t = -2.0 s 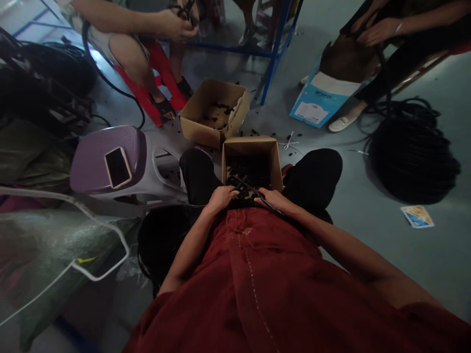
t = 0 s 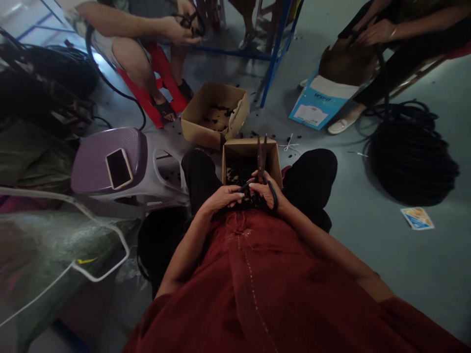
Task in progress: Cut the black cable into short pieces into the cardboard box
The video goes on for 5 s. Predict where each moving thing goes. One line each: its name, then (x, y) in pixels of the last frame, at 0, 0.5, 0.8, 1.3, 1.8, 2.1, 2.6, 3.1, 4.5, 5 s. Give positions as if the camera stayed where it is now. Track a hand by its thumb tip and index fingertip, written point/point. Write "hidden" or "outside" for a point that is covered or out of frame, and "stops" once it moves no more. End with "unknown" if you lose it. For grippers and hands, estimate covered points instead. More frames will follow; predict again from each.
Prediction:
large black-handled scissors: (262, 175) (282, 164) (277, 167) (274, 173) (261, 191) (258, 190) stops
long black cable: (245, 188) (248, 181) (249, 182) (236, 173) (234, 172) (236, 173) (237, 176) (238, 178) (236, 184) (236, 184)
left hand: (246, 195)/(247, 197) (235, 195)/(238, 193) (240, 192)/(244, 187) (227, 182)/(230, 175) (226, 182)/(229, 175) (229, 184)/(233, 177) (230, 186)/(234, 179) (230, 187)/(236, 181) (231, 191)/(235, 185) (231, 191)/(236, 186)
right hand: (251, 186)/(254, 176) (269, 170)/(273, 163) (263, 174)/(268, 166) (264, 178)/(266, 175) (259, 202)/(259, 195) (254, 199)/(254, 192) (253, 196)/(251, 190) (251, 198)/(251, 191) (255, 198)/(254, 195) (256, 198)/(255, 197)

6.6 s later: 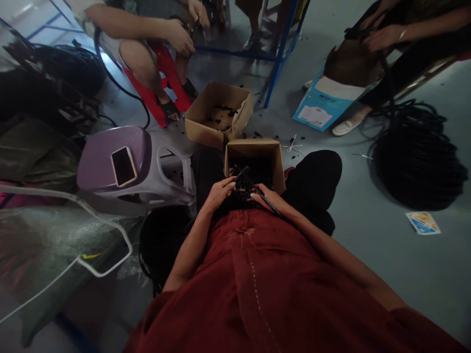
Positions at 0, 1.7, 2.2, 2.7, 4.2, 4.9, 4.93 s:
large black-handled scissors: (258, 192) (262, 188) (264, 178) (272, 173) (259, 192) stops
long black cable: (238, 176) (242, 185) (247, 188) (250, 186) (240, 178) stops
left hand: (235, 183)/(237, 177) (239, 189)/(242, 184) (241, 196)/(248, 187) (243, 193)/(247, 191) (236, 184)/(240, 180) stops
right hand: (252, 196)/(252, 188) (259, 195)/(260, 194) (257, 185)/(258, 182) (259, 180)/(262, 173) (253, 198)/(255, 189) stops

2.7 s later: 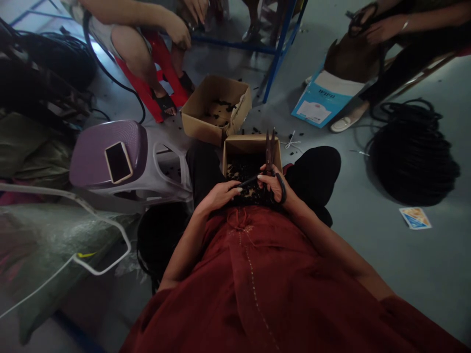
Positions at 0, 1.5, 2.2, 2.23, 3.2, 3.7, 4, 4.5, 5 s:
large black-handled scissors: (270, 170) (257, 188) (257, 189) (257, 188) (258, 188) (257, 188) (257, 188) (261, 185) (261, 180)
long black cable: (248, 182) (239, 174) (239, 176) (239, 176) (239, 177) (241, 180) (241, 180) (241, 179) (238, 177)
left hand: (241, 189)/(245, 187) (235, 181)/(238, 176) stops
right hand: (258, 176)/(260, 169) (252, 195)/(253, 185) (252, 193)/(252, 187) (253, 193)/(252, 187) (255, 195)/(255, 191) (253, 194)/(254, 190) (254, 194)/(255, 192) (257, 192)/(258, 190) (255, 185)/(256, 183)

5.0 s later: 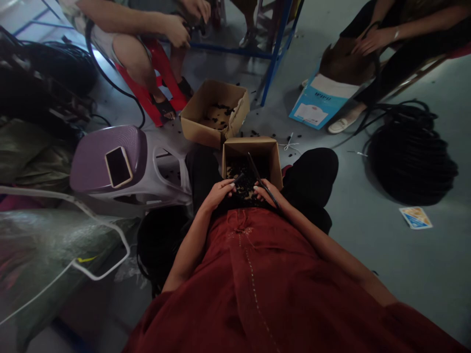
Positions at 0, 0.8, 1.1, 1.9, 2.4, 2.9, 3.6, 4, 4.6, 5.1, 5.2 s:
large black-handled scissors: (261, 182) (256, 194) stops
left hand: (234, 185)/(238, 182) (232, 182)/(234, 178) (234, 183)/(237, 180) (235, 182)/(239, 184) (238, 185)/(235, 196) (237, 184)/(236, 194) (238, 184)/(238, 190) (237, 186)/(237, 182) (238, 186)/(238, 184) stops
right hand: (254, 187)/(255, 185) (250, 199)/(251, 191) (250, 200)/(250, 191) (251, 200)/(250, 192) (250, 200)/(250, 193) (251, 200)/(252, 195) (251, 198)/(252, 193) (252, 199)/(254, 196) (253, 200)/(255, 198) (250, 198)/(251, 195) (250, 199)/(251, 195)

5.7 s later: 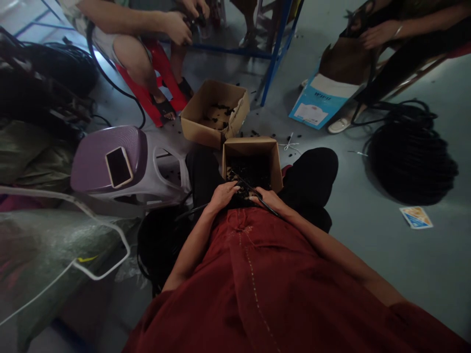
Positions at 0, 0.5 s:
large black-handled scissors: (255, 193) (265, 180)
right hand: (251, 198)/(253, 196) (258, 187)/(260, 186)

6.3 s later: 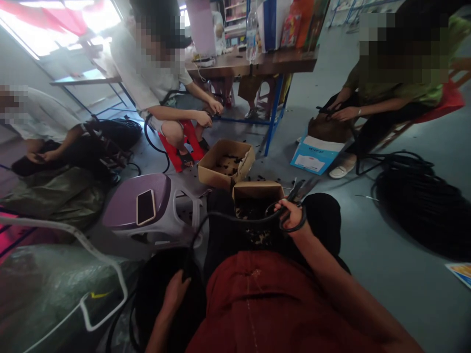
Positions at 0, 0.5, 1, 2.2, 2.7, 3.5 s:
large black-handled scissors: (294, 204) (283, 210) (281, 198) (265, 175) (273, 179) (264, 189)
long black cable: (228, 218) (248, 237) (258, 222) (257, 188) (255, 170) (252, 178)
left hand: (186, 277)/(186, 272) (241, 243)/(237, 223) (248, 239)/(253, 230) (259, 186)/(261, 192) (254, 172)/(256, 175) (254, 177)/(255, 180)
right hand: (281, 200)/(286, 198) (271, 208)/(275, 206) (271, 197)/(273, 196) (258, 177)/(260, 175) (268, 182)/(270, 178) (259, 192)/(259, 188)

